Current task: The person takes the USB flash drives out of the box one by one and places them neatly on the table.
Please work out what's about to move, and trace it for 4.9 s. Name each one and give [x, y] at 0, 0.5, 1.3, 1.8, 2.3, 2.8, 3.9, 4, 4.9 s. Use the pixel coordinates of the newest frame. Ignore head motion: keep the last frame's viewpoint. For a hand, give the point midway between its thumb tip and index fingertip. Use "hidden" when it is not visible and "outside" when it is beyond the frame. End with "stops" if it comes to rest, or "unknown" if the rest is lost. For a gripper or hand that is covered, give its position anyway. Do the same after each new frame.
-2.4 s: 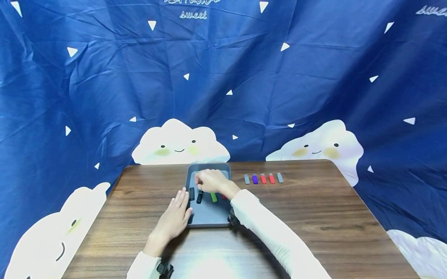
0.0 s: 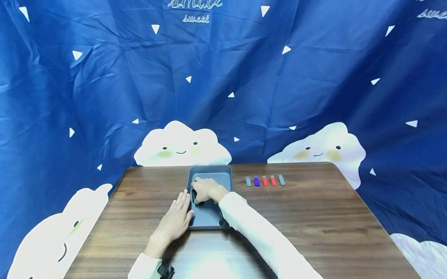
black USB flash drive: [193, 195] [195, 194] [198, 193] [200, 191] [203, 189] [207, 188] [221, 185] [222, 185] [231, 187]
right hand: [198, 194] [199, 194] [201, 193] [203, 191] [206, 190] [211, 188] [225, 186] [226, 186] [236, 187]

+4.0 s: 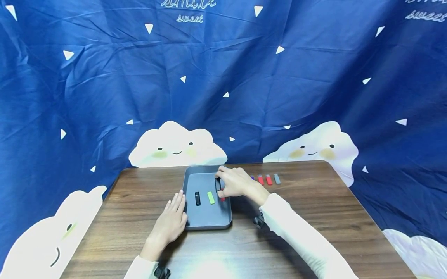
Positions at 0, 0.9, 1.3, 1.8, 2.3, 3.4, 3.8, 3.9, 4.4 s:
black USB flash drive: [218, 184] [227, 186] [231, 187] [235, 187] [240, 188] [246, 192] [247, 194] stops
right hand: [222, 185] [232, 187] [235, 188] [240, 188] [245, 188] [251, 191] [252, 194] stops

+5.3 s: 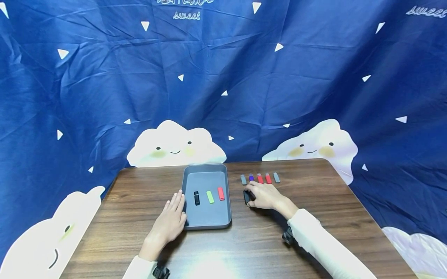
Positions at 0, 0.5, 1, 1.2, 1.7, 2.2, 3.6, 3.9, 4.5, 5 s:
right hand: [250, 196] [250, 197] [251, 196] [251, 194] [251, 190] [246, 186] [219, 185] [217, 186] [214, 188] [215, 191]

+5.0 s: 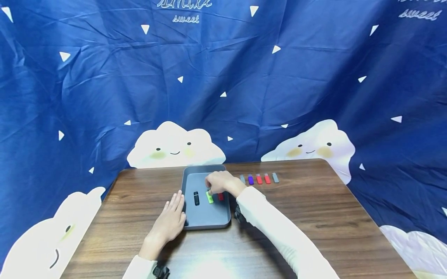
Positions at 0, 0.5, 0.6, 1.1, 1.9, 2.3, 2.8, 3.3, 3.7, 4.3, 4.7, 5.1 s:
green USB flash drive: [210, 198] [210, 198] [210, 198] [208, 197] [208, 195] [207, 193] [210, 192] [216, 190] [222, 188] [232, 188] [240, 187] [245, 188]
right hand: [214, 191] [211, 195] [211, 196] [212, 198] [212, 197] [212, 196] [215, 195] [221, 191] [226, 189] [236, 188] [244, 187] [250, 188]

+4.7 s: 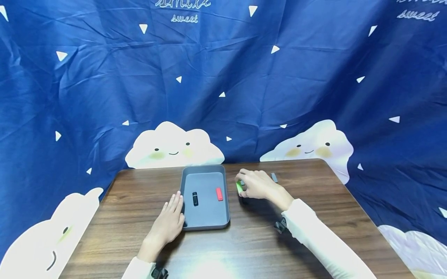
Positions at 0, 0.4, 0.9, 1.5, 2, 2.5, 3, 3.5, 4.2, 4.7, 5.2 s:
green USB flash drive: [239, 188] [244, 188] [251, 188] [255, 191] [255, 193] [254, 195] stops
right hand: [243, 188] [249, 188] [255, 188] [259, 190] [259, 192] [258, 195] [257, 196] [257, 196] [255, 193] [244, 189] [235, 186]

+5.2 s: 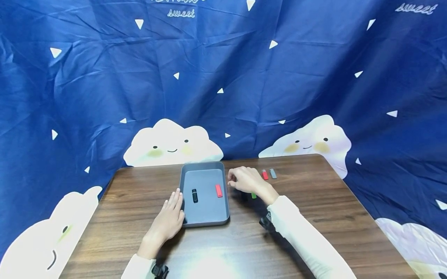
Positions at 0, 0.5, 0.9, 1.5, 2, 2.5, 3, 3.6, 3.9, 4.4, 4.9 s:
right hand: [234, 182] [227, 181] [225, 181] [225, 188] [223, 190] [225, 193] [226, 191] [225, 189] [225, 189] [225, 187] [226, 185]

